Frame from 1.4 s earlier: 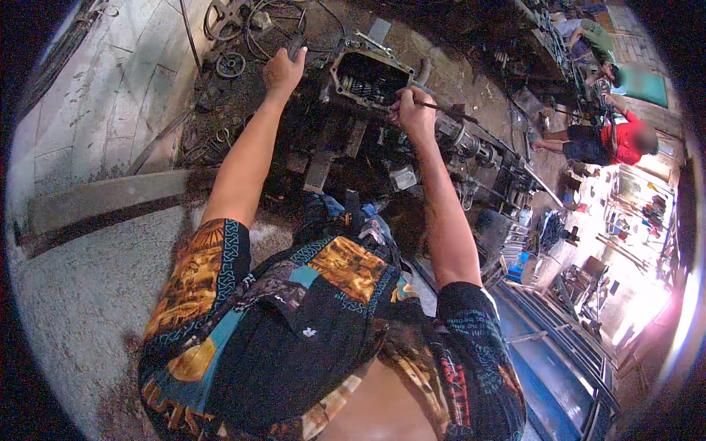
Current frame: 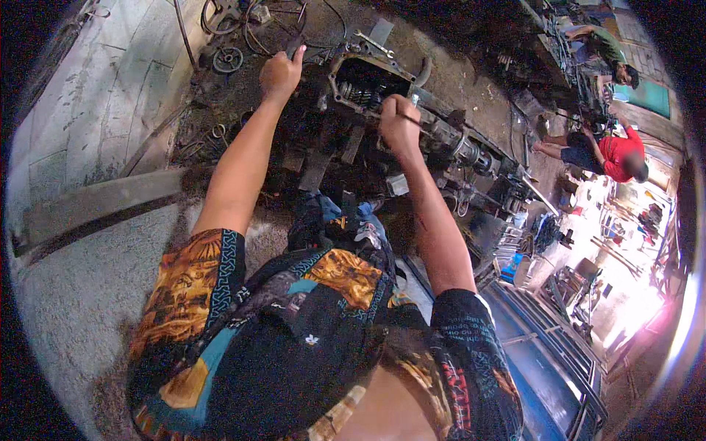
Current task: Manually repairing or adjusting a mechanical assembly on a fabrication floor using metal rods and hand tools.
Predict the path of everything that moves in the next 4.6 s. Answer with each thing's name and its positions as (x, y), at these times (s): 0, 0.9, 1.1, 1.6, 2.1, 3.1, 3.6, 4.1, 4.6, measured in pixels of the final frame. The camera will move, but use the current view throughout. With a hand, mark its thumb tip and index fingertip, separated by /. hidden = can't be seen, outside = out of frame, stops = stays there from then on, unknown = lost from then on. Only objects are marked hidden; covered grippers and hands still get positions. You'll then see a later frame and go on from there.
dark metal rod: (417, 123) (375, 172) (434, 118) (439, 121) (401, 123) (469, 115) (440, 107) (428, 95) (451, 73)
right hand: (386, 98)/(387, 103) (371, 131)/(374, 131) (424, 96)/(419, 92) (427, 124)/(424, 109) (401, 130)/(390, 114) (430, 95)/(412, 102) (399, 94)/(397, 92) (396, 89)/(389, 91) (435, 62)/(422, 59)

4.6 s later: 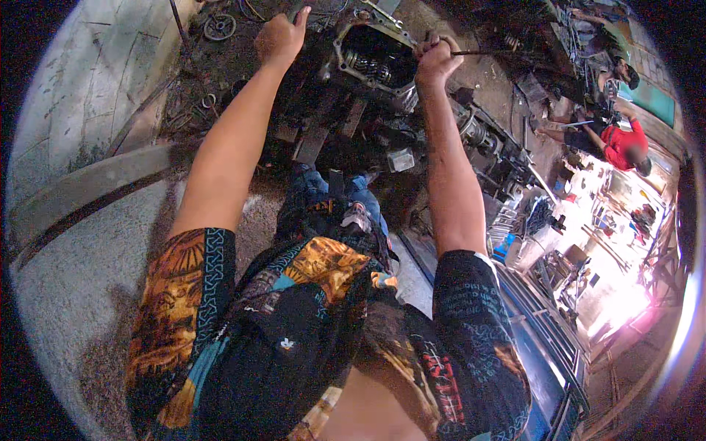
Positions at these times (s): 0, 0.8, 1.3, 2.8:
dark metal rod: (466, 53) (341, 84) (493, 60) (487, 182)
large dark pulley wheel: (287, 28) (282, 48) (287, 41) (287, 41)
left hand: (308, 12)/(280, 25) (278, 67)/(264, 71) (285, 62)/(262, 49) (445, 180)/(455, 159)
right hand: (450, 39)/(435, 35) (352, 69)/(352, 68) (465, 48)/(459, 44) (477, 188)/(482, 183)

